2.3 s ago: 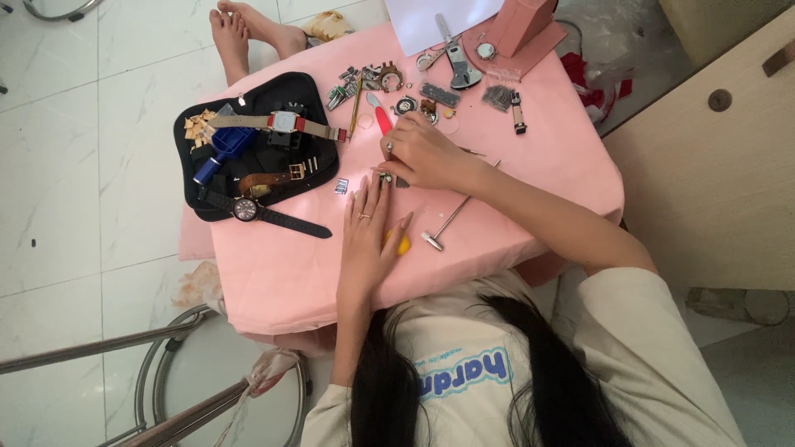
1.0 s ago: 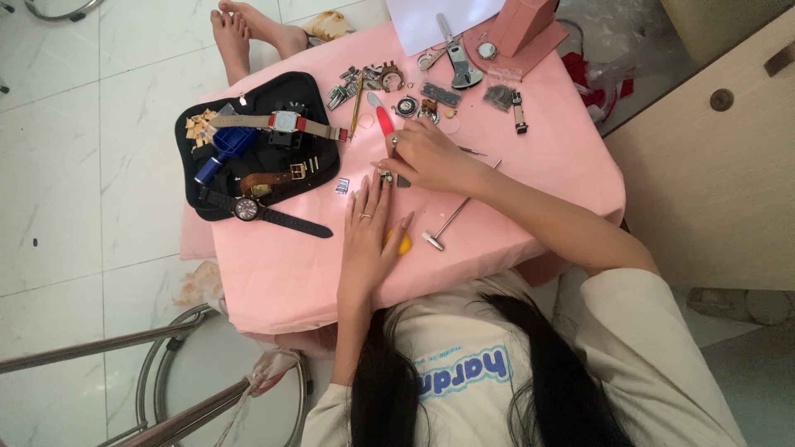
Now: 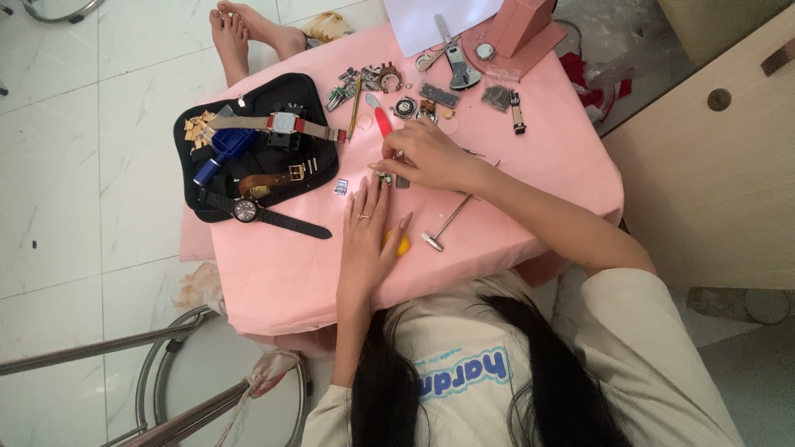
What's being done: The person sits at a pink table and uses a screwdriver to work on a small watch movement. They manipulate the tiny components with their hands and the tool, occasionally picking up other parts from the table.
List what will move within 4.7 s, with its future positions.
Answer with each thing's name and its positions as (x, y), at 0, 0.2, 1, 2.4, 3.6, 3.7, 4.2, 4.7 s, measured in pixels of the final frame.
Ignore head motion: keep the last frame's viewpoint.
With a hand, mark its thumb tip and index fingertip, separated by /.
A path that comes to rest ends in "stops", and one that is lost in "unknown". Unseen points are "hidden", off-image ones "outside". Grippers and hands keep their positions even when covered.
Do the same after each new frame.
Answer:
small silver precision screwdriver: (396, 156) (400, 149) (391, 143) (387, 150) (389, 147) (389, 148) (448, 118) (426, 213)
right hand: (378, 169)/(391, 159) (380, 163)/(394, 157) (382, 153)/(384, 151) (378, 161)/(395, 153) (385, 163)/(395, 153) (384, 166)/(393, 152) (430, 118)/(430, 121) (420, 219)/(425, 208)

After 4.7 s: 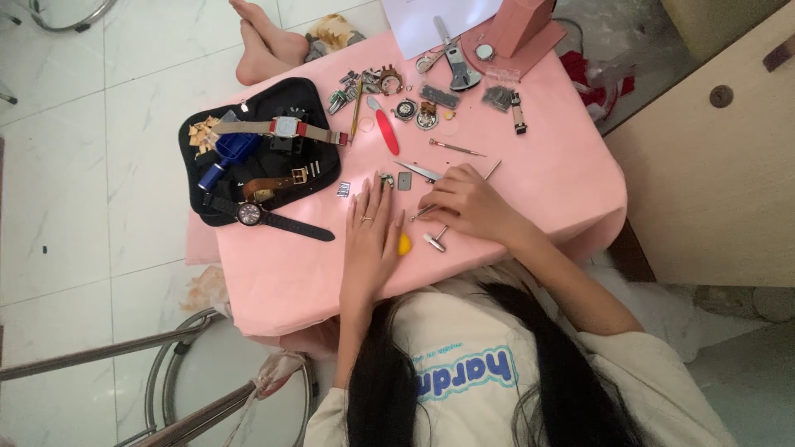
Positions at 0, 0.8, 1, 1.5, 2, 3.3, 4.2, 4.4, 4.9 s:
small silver precision screwdriver: (426, 211) (440, 222) stops
small silver precision screwdriver: (435, 183) (435, 183) (435, 183) (442, 196) (442, 202) (436, 186) (394, 167) (398, 160) (400, 159)
right hand: (420, 217)/(425, 206) (439, 196)/(445, 185) (441, 197)/(445, 182) (441, 199)/(446, 190) (439, 204)/(446, 193) (440, 184)/(427, 167) (390, 170)/(395, 165) (394, 161)/(402, 157) (400, 160)/(401, 157)

